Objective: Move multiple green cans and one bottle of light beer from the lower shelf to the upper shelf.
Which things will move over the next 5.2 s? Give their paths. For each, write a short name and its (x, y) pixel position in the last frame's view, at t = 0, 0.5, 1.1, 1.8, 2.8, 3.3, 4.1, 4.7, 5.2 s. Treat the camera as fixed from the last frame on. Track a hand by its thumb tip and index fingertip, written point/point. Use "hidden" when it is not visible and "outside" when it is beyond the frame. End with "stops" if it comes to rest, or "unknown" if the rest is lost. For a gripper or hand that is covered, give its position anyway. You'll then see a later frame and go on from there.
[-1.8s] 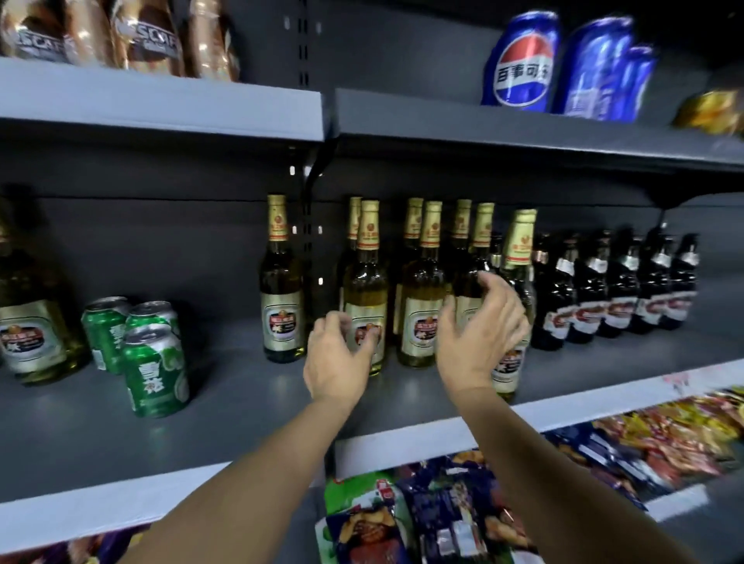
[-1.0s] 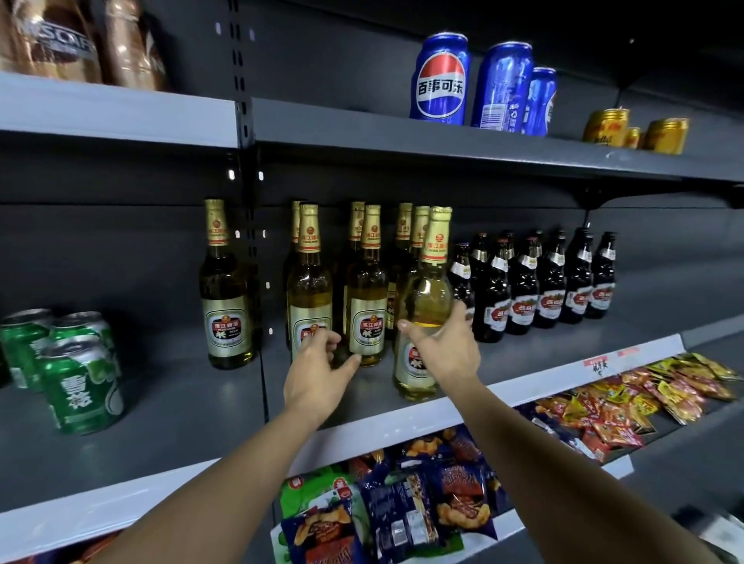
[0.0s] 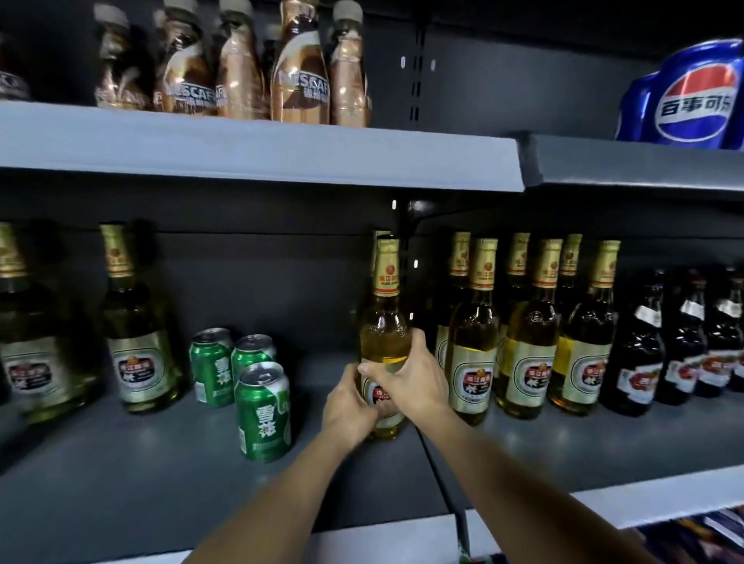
light beer bottle with gold foil neck: (137, 337) (137, 337) (137, 337) (137, 337) (135, 328) (86, 334) (171, 290) (285, 285) (304, 324)
green beer can: (253, 354) (253, 354) (253, 354) (253, 354) (238, 378) (140, 446) stops
left hand: (398, 406)/(375, 372) (396, 400)/(372, 369) (394, 407)/(376, 374) (222, 409)/(210, 396) (161, 348)/(120, 341) (125, 361)/(69, 354) (158, 347)/(129, 308) (289, 319)/(277, 295) (303, 352)/(304, 331)
right hand: (357, 365)/(396, 340) (375, 398)/(395, 379) (378, 398)/(404, 376) (283, 386)/(300, 350) (218, 369)/(256, 344) (112, 436)/(163, 394) (116, 333)/(190, 279) (261, 302)/(300, 257) (282, 317)/(324, 289)

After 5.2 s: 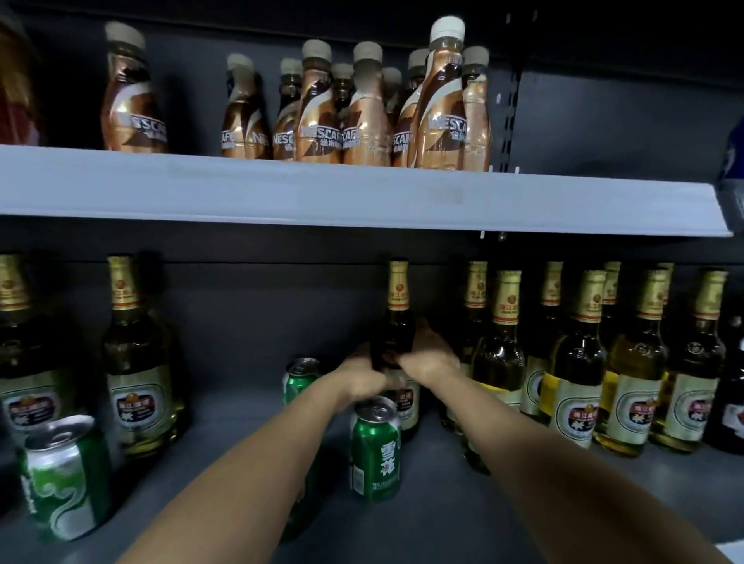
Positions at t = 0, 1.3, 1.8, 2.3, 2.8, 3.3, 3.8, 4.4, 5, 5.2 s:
light beer bottle with gold foil neck: (137, 372) (137, 372) (137, 372) (137, 372) (137, 372) (137, 372) (137, 372) (144, 357) (237, 337) (285, 341)
green beer can: (375, 449) (332, 455) (148, 491) (151, 485) (151, 485) (142, 490) (81, 501) stops
green beer can: (301, 500) (213, 511) outside outside stops
green beer can: (301, 381) (301, 381) (301, 381) (301, 381) (295, 398) (250, 436) (210, 467) stops
green and white beer can: (64, 477) (64, 477) (64, 477) (76, 482) (34, 471) (15, 441) stops
left hand: (404, 385)/(397, 363) (248, 473)/(207, 430) (15, 517)/outside (100, 426)/(80, 410) (29, 442)/(45, 410) (146, 498)/(166, 439) (151, 374)/(128, 364) (157, 377)/(153, 341) (246, 368)/(229, 318) (295, 367)/(275, 318)
right hand: (378, 348)/(411, 318) (307, 437)/(332, 387) (101, 470)/(136, 410) (206, 394)/(236, 368) (270, 386)/(315, 361) (230, 407)/(274, 385) (169, 426)/(234, 406) (116, 348)/(156, 337) (205, 348)/(237, 316) (257, 349)/(287, 323)

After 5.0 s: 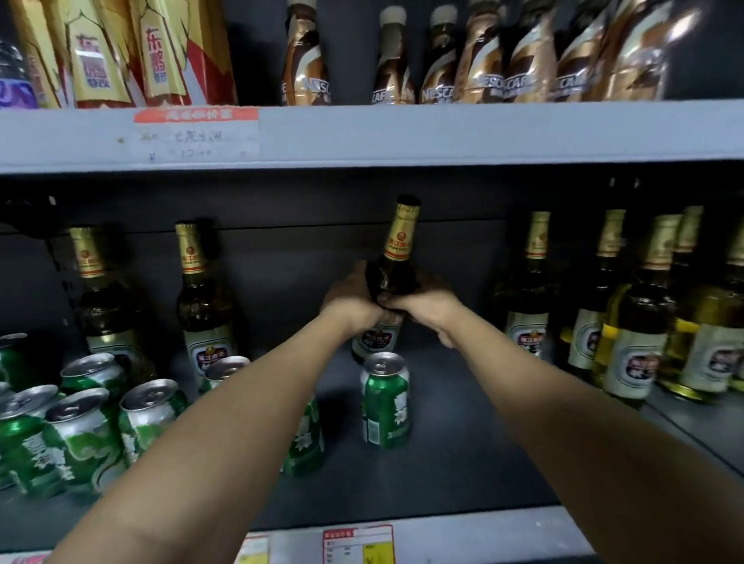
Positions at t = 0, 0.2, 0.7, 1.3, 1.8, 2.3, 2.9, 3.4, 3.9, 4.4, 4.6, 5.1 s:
light beer bottle with gold foil neck: (387, 291) (439, 293) (531, 328) (554, 333) (562, 331) stops
light beer bottle with gold foil neck: (206, 317) (206, 317) (206, 317) (206, 317) (206, 317) (206, 317) (209, 308) (244, 301) (396, 296) (454, 316) stops
left hand: (401, 318)/(373, 275) (453, 315)/(422, 272) (568, 330)/(507, 301) (602, 345)/(541, 320) (563, 325)/(520, 312) (303, 313)/(287, 315) (232, 316)/(201, 297) (264, 311)/(241, 282) (419, 304)/(395, 281) (475, 310)/(445, 285) (476, 307)/(445, 284) (421, 282)/(386, 269)
right hand: (370, 300)/(384, 272) (425, 298)/(437, 276) (554, 356)/(545, 329) (546, 386)/(566, 372) (572, 367)/(598, 337) (380, 343)/(397, 311) (234, 323)/(255, 305) (246, 330)/(266, 282) (392, 320)/(402, 298) (455, 330)/(459, 317) (454, 325)/(464, 311) (442, 304)/(458, 274)

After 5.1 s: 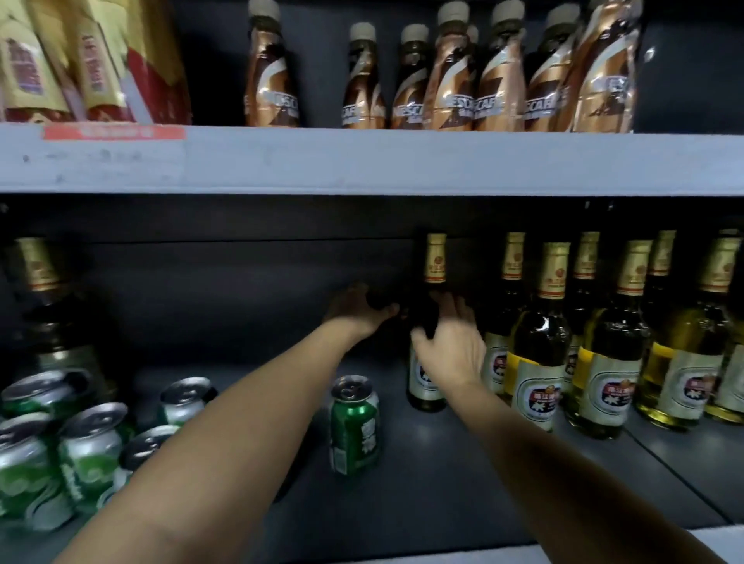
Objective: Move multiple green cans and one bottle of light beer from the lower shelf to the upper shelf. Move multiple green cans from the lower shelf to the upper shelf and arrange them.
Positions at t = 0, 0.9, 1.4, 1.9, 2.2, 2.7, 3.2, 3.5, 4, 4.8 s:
light beer bottle with gold foil neck: (430, 335) hidden hidden (423, 322) (423, 322) (423, 322) (423, 322) (423, 322) (423, 322) hidden
light beer bottle with gold foil neck: (62, 340) (53, 322) (70, 326) (225, 313) (314, 313) (392, 342) (444, 369) (446, 365) (447, 329) hidden
left hand: (395, 302)/(361, 286) (65, 327)/(60, 322) (92, 326)/(89, 322) (243, 302)/(241, 296) (336, 297)/(325, 287) (414, 327)/(392, 324) (475, 350)/(439, 340) (475, 342)/(434, 335) (380, 315)/(367, 316) outside
right hand: (415, 325)/(433, 294) (64, 346)/(107, 332) (60, 351)/(100, 316) (218, 317)/(243, 292) (302, 316)/(325, 284) (385, 348)/(407, 323) (438, 371)/(456, 344) (443, 364)/(461, 336) (397, 372)/(406, 331) outside

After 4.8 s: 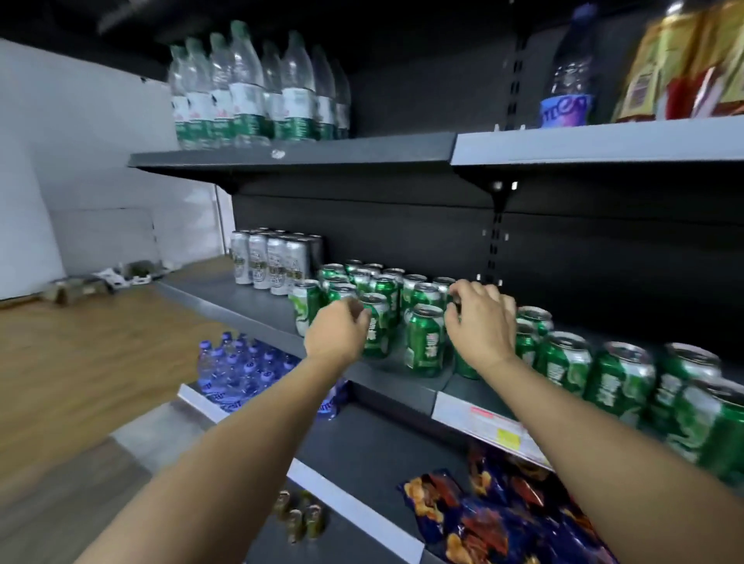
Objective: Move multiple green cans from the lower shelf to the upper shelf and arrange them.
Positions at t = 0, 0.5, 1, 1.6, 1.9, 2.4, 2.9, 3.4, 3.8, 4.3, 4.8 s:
green beer can: hidden (383, 289) (383, 289) (383, 289) (383, 289) (392, 296) (389, 296) (392, 297) stops
green beer can: hidden hidden hidden hidden hidden (404, 302) (404, 302) (404, 302) (404, 302) (421, 301) (429, 310)
left hand: (362, 307)/(358, 309) (300, 262)/(303, 263) (306, 262)/(314, 251) (343, 286)/(351, 268) (344, 278)/(353, 266) (371, 282)/(372, 271) (370, 283)/(370, 272) (368, 286)/(374, 274) (374, 281)/(372, 271) (388, 276)/(394, 269) (388, 294)/(402, 277)
right hand: (450, 301)/(450, 290) (394, 263)/(386, 268) (357, 264)/(351, 265) (391, 266)/(389, 264) (369, 276)/(394, 270) (383, 286)/(394, 274) (387, 287)/(385, 275) (376, 288)/(395, 275) (377, 288)/(395, 277) (420, 282)/(440, 289) (417, 290)/(440, 295)

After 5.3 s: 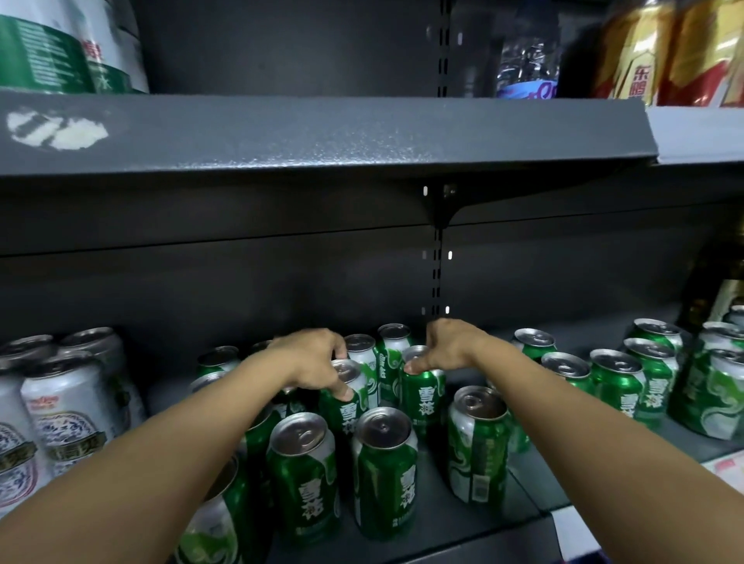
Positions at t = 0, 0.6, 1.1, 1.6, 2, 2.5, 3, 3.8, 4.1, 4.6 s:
green beer can: (344, 395) (343, 397) (343, 397) (343, 397) (343, 397) (343, 397) (347, 393) (376, 384) (376, 384) (369, 389)
green beer can: (297, 376) (297, 376) (297, 376) (297, 376) (297, 376) (297, 376) (297, 376) (289, 388) (312, 395) (309, 385)
green beer can: (362, 363) (363, 363) (364, 360) (365, 357) (362, 355) (360, 353) (307, 360) stops
green beer can: (393, 351) (392, 356) (397, 353) (410, 342) (401, 351) (400, 349) (382, 351) (352, 354) stops
left hand: (353, 396)/(345, 361) (363, 357)/(353, 341) (371, 356)/(355, 342) (378, 350)/(352, 337) (374, 348)/(349, 330) (370, 324)/(349, 317) (283, 338)/(282, 326) (309, 378)/(283, 365) (336, 378)/(302, 362) (224, 380)/(211, 368)
right hand: (402, 369)/(432, 355) (381, 344)/(401, 318) (388, 343)/(400, 317) (401, 338)/(407, 315) (391, 343)/(401, 317) (399, 317)/(392, 311) (328, 391)/(341, 362) (362, 370)/(368, 345) (363, 372)/(367, 350) (321, 366)/(328, 344)

